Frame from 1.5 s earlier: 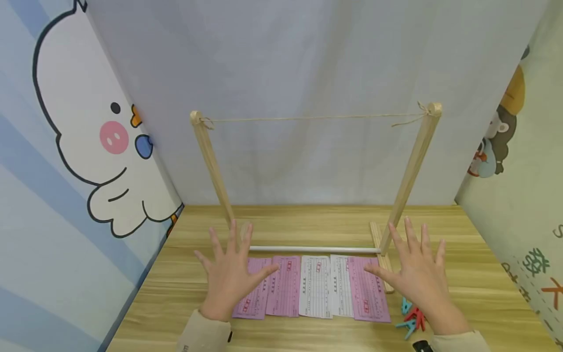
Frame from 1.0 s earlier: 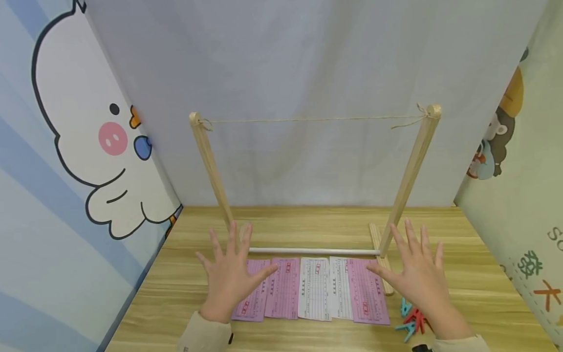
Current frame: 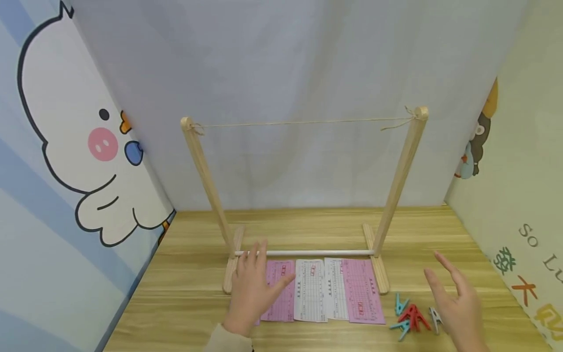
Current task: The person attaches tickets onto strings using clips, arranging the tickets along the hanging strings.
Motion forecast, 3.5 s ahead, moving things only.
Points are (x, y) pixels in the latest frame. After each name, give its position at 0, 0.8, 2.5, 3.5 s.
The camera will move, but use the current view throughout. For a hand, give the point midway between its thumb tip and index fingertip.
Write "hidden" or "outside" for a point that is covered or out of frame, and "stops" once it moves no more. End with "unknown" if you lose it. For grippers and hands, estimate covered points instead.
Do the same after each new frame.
left hand: (277, 252) (306, 270) (345, 297) (343, 294)
right hand: (419, 254) (439, 281) unknown

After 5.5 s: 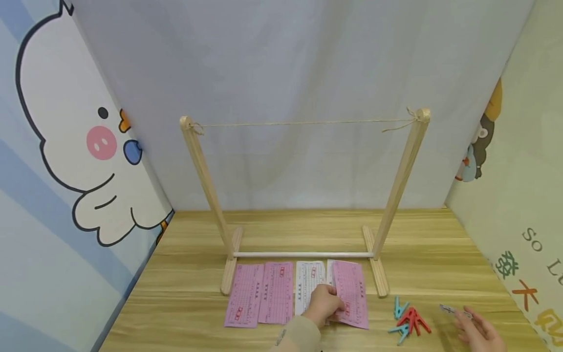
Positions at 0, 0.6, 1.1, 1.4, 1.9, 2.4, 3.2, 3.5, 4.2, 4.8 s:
pink ticket: (350, 293) (349, 296) (345, 288) (347, 275) (354, 255) (352, 245) (363, 217) (368, 206) (376, 181) (378, 169)
gray clip: (453, 311) (455, 288) (449, 267) (447, 254) (441, 237) (441, 222) (434, 186) (434, 169) (433, 119) (416, 100)
left hand: (336, 294) (332, 290) (331, 280) (331, 272) (333, 255) (329, 241) (338, 216) (343, 208) (349, 188) (352, 176)
right hand: (447, 296) (451, 275) (446, 255) (443, 245) (435, 226) (435, 213) (427, 178) (425, 165) (422, 113) (406, 91)

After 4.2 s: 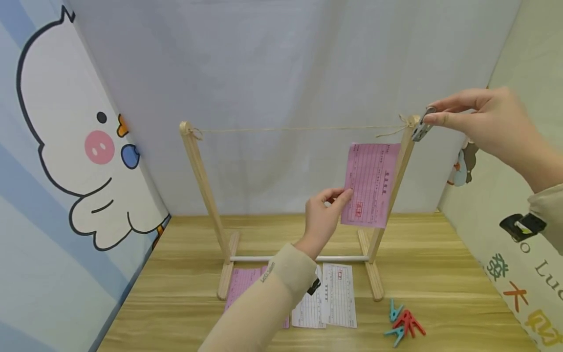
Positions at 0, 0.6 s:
pink ticket: (370, 185) (372, 173)
gray clip: (423, 125) (407, 107)
right hand: (413, 120) (398, 99)

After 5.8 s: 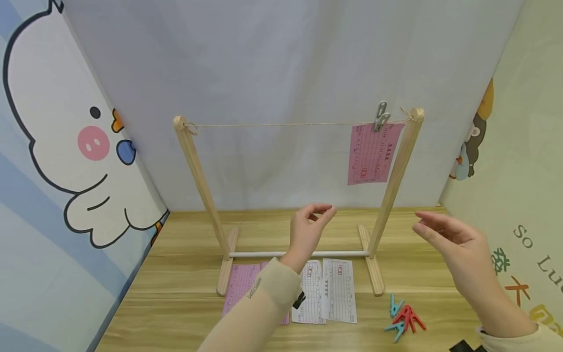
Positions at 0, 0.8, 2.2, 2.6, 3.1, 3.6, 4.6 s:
left hand: (328, 206) (316, 243) (322, 288) (322, 289) (321, 289) (321, 290) (319, 284)
right hand: (404, 219) (411, 266) unknown

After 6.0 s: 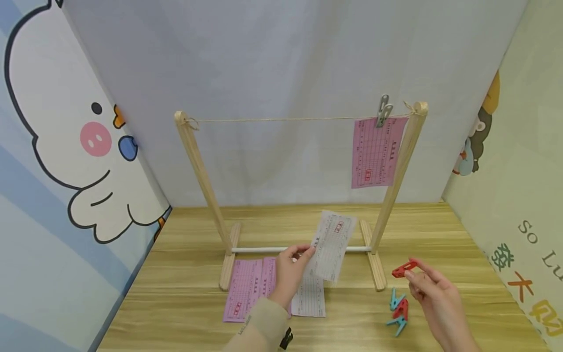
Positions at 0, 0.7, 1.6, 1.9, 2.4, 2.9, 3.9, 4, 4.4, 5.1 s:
white ticket: (332, 245) (330, 215) (331, 191) (332, 183) (333, 171) (331, 165) (331, 161) stops
red clip: (405, 269) (399, 233) (385, 199) (382, 185) (376, 152) (361, 118) (338, 105) (336, 106) (336, 109) (336, 112)
left hand: (309, 243) (305, 217) (306, 197) (307, 191) (307, 180) (308, 175) (308, 170) stops
right hand: (398, 258) (395, 224) (378, 191) (372, 176) (365, 142) (350, 109) (326, 95) (325, 96) (325, 99) (322, 104)

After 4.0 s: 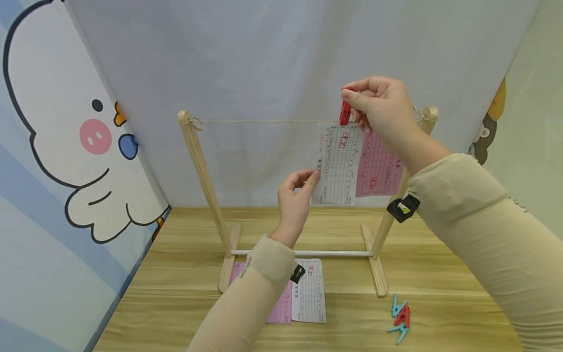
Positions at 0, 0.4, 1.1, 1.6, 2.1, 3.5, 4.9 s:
left hand: (313, 173) (312, 173) (313, 173) (312, 173) (312, 174) (299, 184) (292, 241)
right hand: (334, 98) (333, 102) (330, 107) (330, 109) (332, 108) (385, 141) (403, 223)

